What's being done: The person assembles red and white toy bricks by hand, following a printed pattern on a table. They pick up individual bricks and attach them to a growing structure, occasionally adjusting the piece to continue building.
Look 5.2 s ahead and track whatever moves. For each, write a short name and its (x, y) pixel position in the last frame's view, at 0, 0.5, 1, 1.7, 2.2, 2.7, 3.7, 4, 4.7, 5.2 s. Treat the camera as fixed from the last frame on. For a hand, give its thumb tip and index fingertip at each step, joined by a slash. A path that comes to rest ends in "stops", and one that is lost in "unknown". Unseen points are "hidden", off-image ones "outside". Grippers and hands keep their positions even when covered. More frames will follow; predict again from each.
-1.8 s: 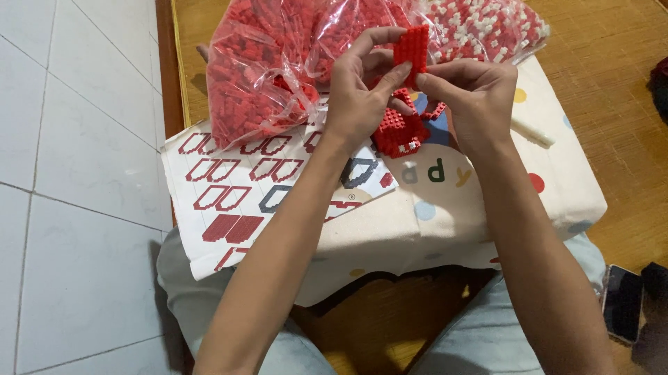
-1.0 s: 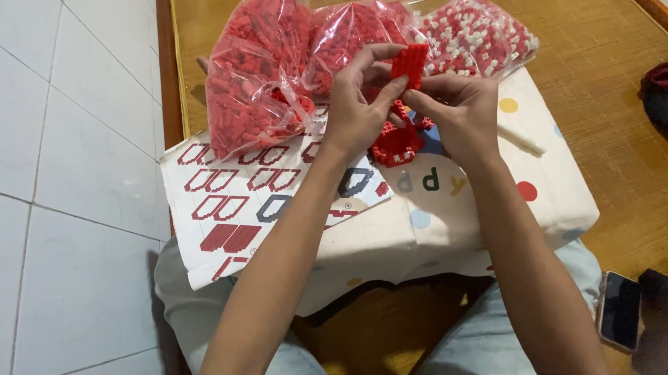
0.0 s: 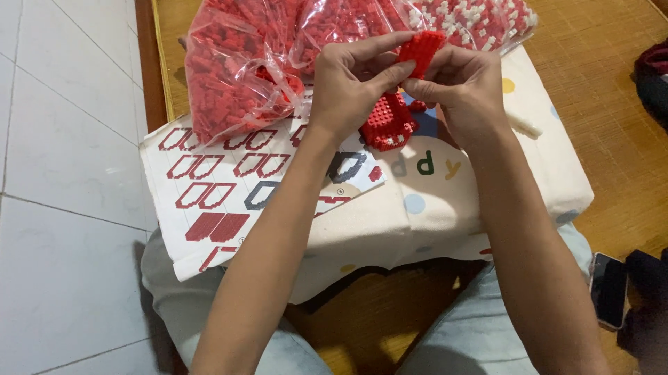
flat red toy brick panel: (421, 53) (421, 58) (404, 46) (416, 54) (416, 53) (405, 44) (408, 47) (399, 40) (388, 58) (392, 63)
left hand: (412, 68)/(411, 33) (413, 72)/(413, 39) (396, 59)/(391, 21) (409, 64)/(410, 34) (408, 62)/(409, 32) (398, 50)/(395, 19) (407, 55)/(405, 40) (395, 48)/(395, 37) (405, 65)/(402, 46) (396, 52)/(405, 55)
right hand: (403, 83)/(415, 76) (403, 87)/(419, 84) (396, 74)/(399, 62) (405, 70)/(414, 72) (405, 66)/(413, 72) (400, 74)/(398, 66) (398, 74)/(410, 75) (399, 71)/(408, 71) (413, 59)/(416, 44) (412, 57)/(413, 41)

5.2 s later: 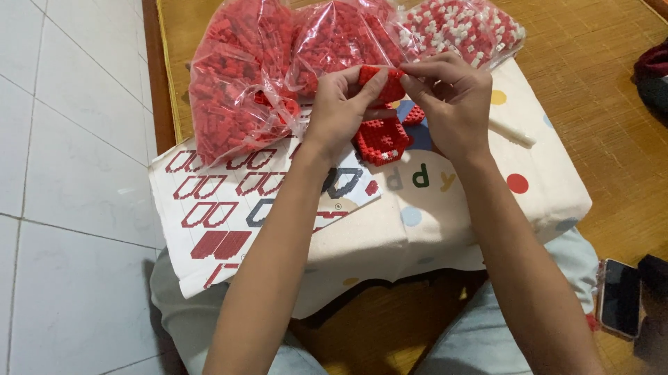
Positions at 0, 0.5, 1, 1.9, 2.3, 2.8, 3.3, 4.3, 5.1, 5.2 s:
flat red toy brick panel: (382, 83) (380, 85) (381, 86) (382, 88) (385, 67) (381, 71) (386, 71) (387, 75) stops
left hand: (385, 74)/(394, 75) (386, 75)/(394, 78) (389, 78)/(396, 81) (397, 81)/(397, 95) (397, 79)/(398, 73) (391, 87)/(391, 72) (389, 78)/(396, 74) (393, 83)/(398, 82) (397, 84)/(398, 88) (394, 83)/(395, 83)
right hand: (401, 77)/(401, 63) (399, 78)/(399, 68) (399, 79)/(400, 71) (394, 97)/(403, 95) (398, 95)/(400, 86) (392, 95)/(398, 87) (393, 92)/(400, 91) (392, 100)/(401, 101) (392, 102)/(404, 103) (389, 97)/(398, 97)

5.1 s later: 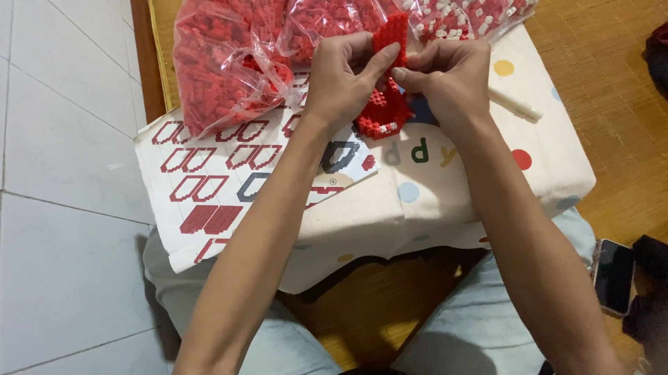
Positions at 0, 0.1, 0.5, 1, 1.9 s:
left hand: (399, 49)/(400, 54) (396, 47)/(397, 49) (393, 36)/(393, 29) (396, 44)/(393, 40) (398, 41)/(396, 45)
right hand: (393, 71)/(406, 72) (390, 65)/(400, 64) (395, 57)/(396, 42) (391, 64)/(397, 56) (389, 67)/(400, 70)

